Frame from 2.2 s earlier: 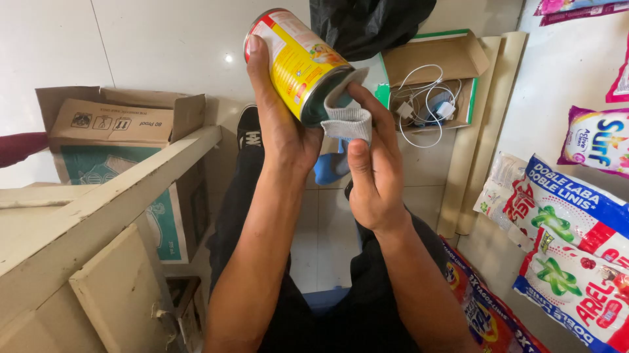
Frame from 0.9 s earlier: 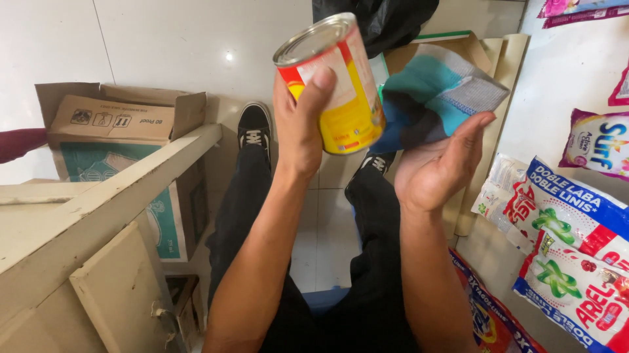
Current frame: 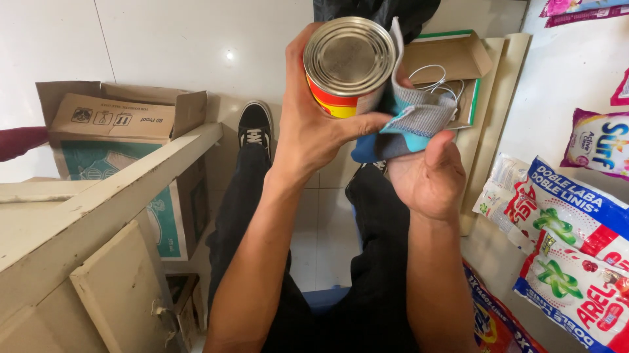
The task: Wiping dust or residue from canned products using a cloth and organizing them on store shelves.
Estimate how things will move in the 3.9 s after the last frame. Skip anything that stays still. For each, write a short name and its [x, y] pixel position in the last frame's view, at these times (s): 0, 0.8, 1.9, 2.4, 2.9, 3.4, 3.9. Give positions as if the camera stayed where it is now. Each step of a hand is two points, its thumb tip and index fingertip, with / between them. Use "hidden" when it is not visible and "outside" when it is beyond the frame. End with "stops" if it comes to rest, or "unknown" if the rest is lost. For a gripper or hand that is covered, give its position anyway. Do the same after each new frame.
red and yellow Alaska milk can: [348, 69] [387, 102] [391, 101] [396, 96] [407, 108] [409, 112] [397, 103]
grey, teal and blue striped cloth: [411, 118] [409, 107] [406, 111] [412, 109] [445, 101] [454, 86] [436, 106]
left hand: [391, 122]/[324, 26] [393, 107]/[377, 63] [407, 168]/[375, 63] [395, 103]/[384, 61] [434, 136]/[400, 72] [437, 150]/[402, 66] [396, 115]/[382, 60]
right hand: [442, 133]/[403, 82] [426, 113]/[428, 65] [444, 101]/[408, 82] [411, 120]/[439, 70] [460, 129]/[458, 84] [469, 123]/[475, 70] [461, 122]/[437, 78]

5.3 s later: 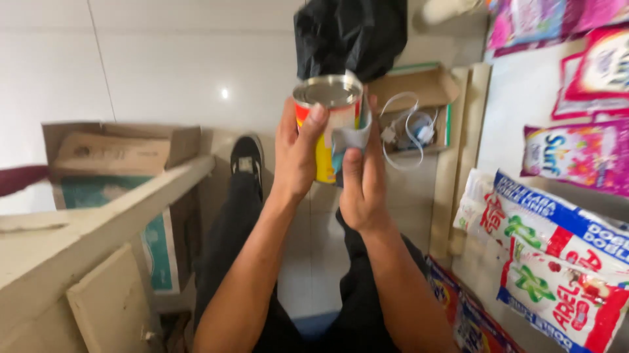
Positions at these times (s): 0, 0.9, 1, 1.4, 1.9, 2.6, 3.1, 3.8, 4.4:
red and yellow Alaska milk can: [328, 123] outside outside outside outside outside outside outside outside
grey, teal and blue striped cloth: [352, 135] outside outside outside outside outside outside outside outside
left hand: [327, 106]/[328, 108] outside/[353, 333] outside/[345, 337] outside outside outside outside outside outside
right hand: [348, 144]/[367, 101] outside outside outside outside outside outside outside outside

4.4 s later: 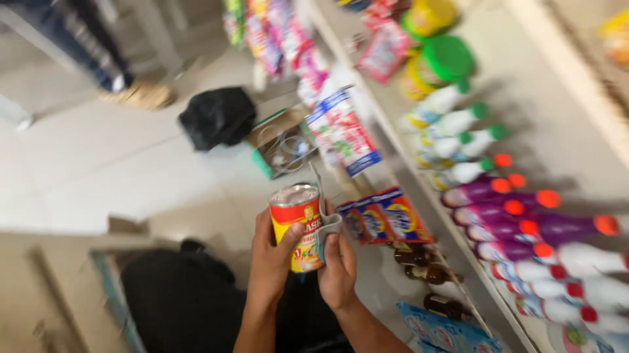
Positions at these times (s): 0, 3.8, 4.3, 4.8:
red and yellow Alaska milk can: [298, 226] outside outside outside
left hand: [299, 228]/[292, 206] outside outside [568, 110]/[581, 43]

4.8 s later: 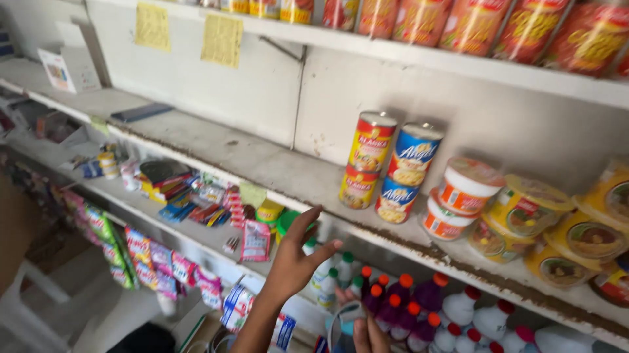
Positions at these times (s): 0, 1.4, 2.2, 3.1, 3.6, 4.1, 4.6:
left hand: [337, 244]/[322, 209] outside unknown

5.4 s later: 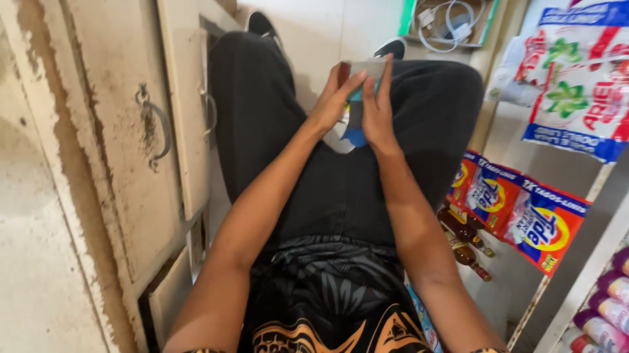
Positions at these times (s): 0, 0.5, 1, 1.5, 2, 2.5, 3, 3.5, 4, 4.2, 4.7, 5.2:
grey, teal and blue striped cloth: [362, 93] [360, 78] [372, 63] [374, 57] [371, 68] [368, 69] [350, 88] [357, 120] [401, 103] [349, 161] [377, 184] [483, 162]
dark brown Alpine milk can: [350, 86] [344, 75] [351, 63] [359, 56] [356, 63] [354, 67] [344, 70] [353, 93] [381, 126] [335, 142] [375, 181] [463, 151]
left hand: [357, 74]/[351, 61] [347, 69]/[347, 56] [355, 56]/[362, 50] [357, 52]/[368, 42] [351, 62]/[362, 52] [349, 63]/[362, 57] [337, 41]/[342, 41] [333, 65]/[351, 61] [361, 119]/[370, 69] [314, 151]/[333, 75] [356, 204]/[355, 68] [428, 174]/[426, 48]
right hand: [370, 80]/[387, 56] [353, 75]/[379, 50] [364, 63]/[388, 45] [366, 59]/[389, 40] [364, 68]/[387, 48] [368, 69]/[387, 51] [357, 75]/[373, 46] [358, 113]/[385, 70] [415, 123]/[419, 41] [348, 173]/[396, 84] [362, 198]/[444, 78] [469, 208]/[545, 46]

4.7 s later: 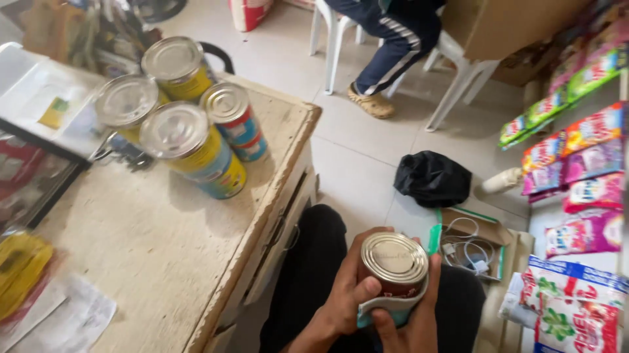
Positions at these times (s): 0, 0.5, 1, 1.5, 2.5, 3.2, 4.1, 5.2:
grey, teal and blue striped cloth: [391, 307] [452, 295] [441, 284] [426, 295] [401, 308] [439, 295] [427, 300] [437, 310]
dark brown Alpine milk can: [392, 273] [430, 277] [424, 276] [421, 280] [406, 272] [415, 289] [416, 283] [417, 297]
left hand: [381, 286]/[389, 233] [420, 285]/[427, 237] [408, 279]/[429, 249] [407, 277]/[427, 249] [394, 272]/[412, 243] [408, 295]/[423, 253] [402, 285]/[427, 257] [394, 302]/[426, 271]
right hand: [380, 312]/[436, 254] [440, 310]/[480, 249] [446, 295]/[478, 243] [436, 303]/[472, 249] [408, 296]/[453, 247] [455, 287]/[481, 226] [452, 285]/[471, 228] [455, 325]/[471, 250]

